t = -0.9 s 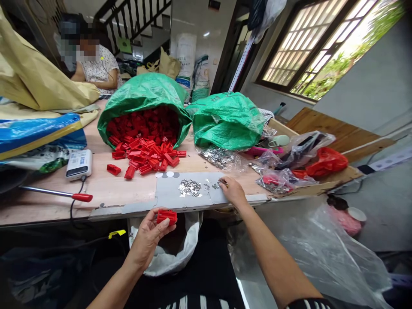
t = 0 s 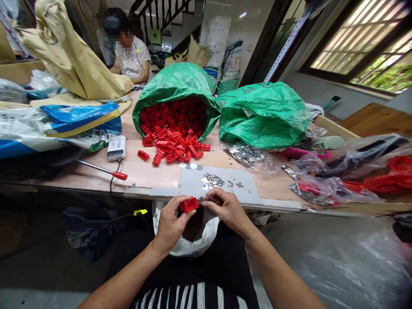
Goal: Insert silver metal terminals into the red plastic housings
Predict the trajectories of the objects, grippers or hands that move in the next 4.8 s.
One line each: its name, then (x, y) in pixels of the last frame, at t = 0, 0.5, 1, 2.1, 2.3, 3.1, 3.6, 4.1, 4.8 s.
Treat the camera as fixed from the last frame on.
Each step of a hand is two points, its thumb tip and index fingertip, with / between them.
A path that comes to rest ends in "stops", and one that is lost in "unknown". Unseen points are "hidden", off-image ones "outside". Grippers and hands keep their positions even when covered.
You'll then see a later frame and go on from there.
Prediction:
red plastic housing: (189, 205) (191, 208) (192, 207) (196, 214) (189, 206) (188, 203) (190, 200) (192, 201) (192, 189)
small yellow-handled screwdriver: (209, 199) (203, 203) (210, 200) (207, 207) (222, 191) (224, 185) (207, 199) (209, 202) (215, 197)
left hand: (193, 210)/(191, 198) (195, 210)/(196, 200) (195, 211)/(195, 199) (197, 220)/(197, 207) (191, 211)/(189, 201) (190, 206)/(187, 196) (189, 200)/(187, 185) (191, 202)/(190, 185) (198, 194)/(198, 181)
right hand: (204, 202)/(206, 201) (200, 205)/(193, 205) (202, 201)/(203, 201) (204, 212)/(203, 206) (214, 192)/(214, 191) (219, 184)/(221, 185) (200, 201)/(198, 201) (200, 208)/(198, 204) (208, 199)/(206, 196)

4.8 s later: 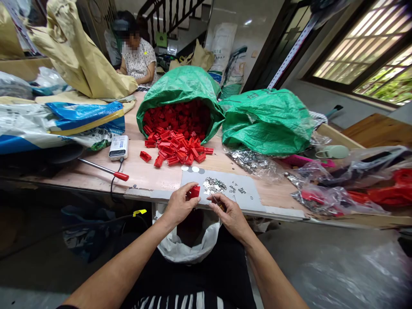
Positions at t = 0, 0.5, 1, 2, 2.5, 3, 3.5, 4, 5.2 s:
red plastic housing: (193, 192) (189, 183) (182, 190) (190, 195) (192, 196) (190, 194) (191, 194) (192, 195) (184, 198)
small yellow-handled screwdriver: (217, 203) (215, 200) (213, 199) (206, 196) (207, 201) (205, 199) (202, 201) (199, 201) (201, 204)
left hand: (199, 198)/(200, 185) (194, 189)/(195, 174) (187, 194)/(182, 181) (191, 195)/(189, 182) (193, 198)/(192, 184) (193, 199)/(197, 185) (195, 201)/(200, 186) (193, 200)/(201, 188) (191, 197)/(189, 191)
right hand: (210, 204)/(208, 200) (210, 201)/(208, 200) (200, 192)/(198, 192) (197, 198)/(197, 200) (199, 204)/(198, 199) (205, 201)/(200, 196) (203, 202)/(198, 200) (201, 202)/(197, 202) (205, 209)/(199, 195)

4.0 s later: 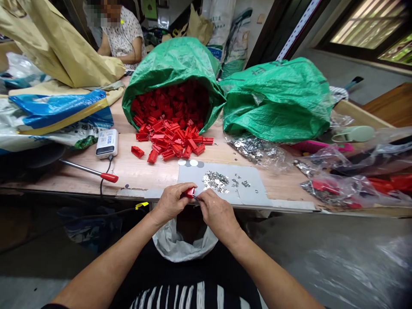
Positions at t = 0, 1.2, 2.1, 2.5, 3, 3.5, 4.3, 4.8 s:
red plastic housing: (189, 193) (179, 200) (189, 213) hidden hidden hidden hidden hidden
red plastic housing: hidden (185, 154) (185, 154) (185, 154) (188, 155) (185, 212) (195, 223) (191, 218)
small yellow-handled screwdriver: (198, 198) (199, 205) (197, 205) (200, 176) (199, 190) (198, 208) (242, 184) (237, 193)
left hand: (191, 198)/(199, 185) (186, 199)/(185, 192) (186, 206)/(188, 208) (192, 224)/(192, 210) (186, 226)/(189, 217) (193, 219)/(188, 198) (197, 223)/(195, 206) (198, 223)/(192, 206)
right hand: (201, 200)/(196, 200) (203, 210)/(197, 193) (201, 202)/(193, 200) (196, 178)/(192, 172) (191, 158)/(189, 154) (188, 209)/(190, 209) (239, 186)/(238, 185) (227, 193)/(226, 194)

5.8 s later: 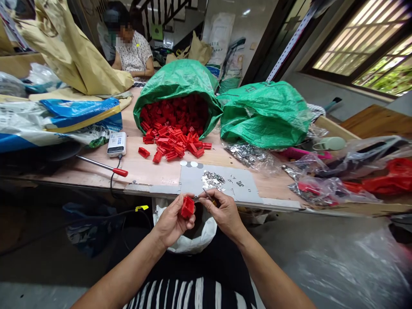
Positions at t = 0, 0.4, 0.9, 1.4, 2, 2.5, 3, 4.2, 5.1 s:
red plastic housing: (187, 208) (188, 211) (189, 214) (192, 219) (194, 212) (197, 213) (191, 204) (192, 203) (192, 200)
small yellow-handled screwdriver: (210, 198) (203, 205) (204, 208) (207, 206) (211, 206) (209, 209) (221, 189) (208, 194) (209, 196)
left hand: (184, 195)/(192, 195) (185, 196)/(192, 204) (187, 199)/(191, 207) (192, 202)/(192, 211) (200, 220)/(199, 204) (199, 222)/(200, 208) (191, 208)/(191, 199) (197, 208)/(195, 197) (196, 205)/(194, 196)
right hand: (200, 199)/(200, 199) (198, 206)/(195, 207) (198, 209)/(194, 211) (196, 212)/(201, 210) (200, 208)/(206, 207) (204, 214)/(204, 209) (212, 191)/(211, 188) (200, 195)/(201, 199) (204, 195)/(205, 199)

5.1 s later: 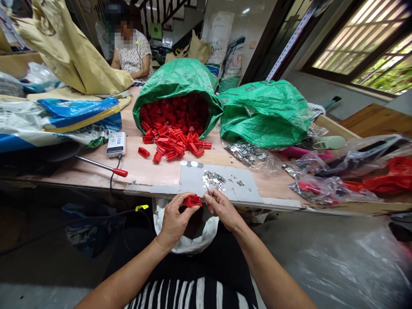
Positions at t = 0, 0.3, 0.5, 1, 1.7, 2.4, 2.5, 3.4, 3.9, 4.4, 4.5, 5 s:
red plastic housing: (192, 201) (191, 196) (189, 191) (190, 190) (190, 190) (190, 191) (189, 191) (192, 200) (193, 205) (191, 205) (190, 205) hidden
small yellow-handled screwdriver: (210, 196) (211, 191) (207, 191) (203, 194) (200, 196) (200, 195) (201, 194) (203, 201) (204, 205) (200, 200) (199, 201) (192, 181)
left hand: (197, 206)/(195, 196) (195, 199)/(194, 191) (191, 194)/(193, 185) (192, 195)/(198, 184) (194, 196)/(197, 185) (193, 196)/(196, 186) (193, 197)/(196, 186) (187, 192)/(192, 193) (189, 196)/(194, 197) (187, 197)/(191, 198) (187, 198)/(189, 202) (196, 219)/(194, 207)
right hand: (204, 195)/(206, 199) (208, 193)/(202, 190) (205, 194)/(202, 189) (204, 196)/(200, 195) (203, 197)/(199, 197) (202, 196)/(200, 196) (203, 196)/(199, 196) (201, 206)/(195, 194) (203, 208)/(195, 199) (202, 201)/(193, 201) (201, 200)/(193, 200) (189, 182)/(186, 181)

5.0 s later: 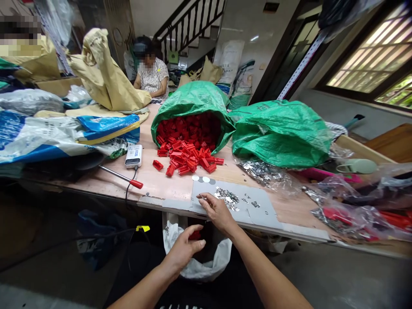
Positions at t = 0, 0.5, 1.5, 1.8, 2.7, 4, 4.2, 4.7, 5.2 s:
red plastic housing: (183, 170) (183, 170) (199, 227) (203, 228) stops
small yellow-handled screwdriver: (203, 198) (221, 200) (255, 203) (251, 201) (218, 223) (224, 218) (221, 221) (220, 223) (218, 221)
left hand: (207, 241)/(205, 227) (201, 236)/(201, 230) (205, 228)/(198, 221) (206, 231)/(201, 218) (208, 228)/(205, 214) (207, 229)/(205, 215) (209, 230)/(207, 217) (208, 228)/(207, 216) (204, 227)/(209, 217)
right hand: (200, 199)/(197, 198) (186, 182)/(180, 177) (252, 205)/(249, 201) (249, 203)/(247, 202) (212, 222)/(209, 222) (216, 220)/(214, 219) (212, 221)/(214, 223) (211, 222)/(211, 225) (210, 222)/(212, 226)

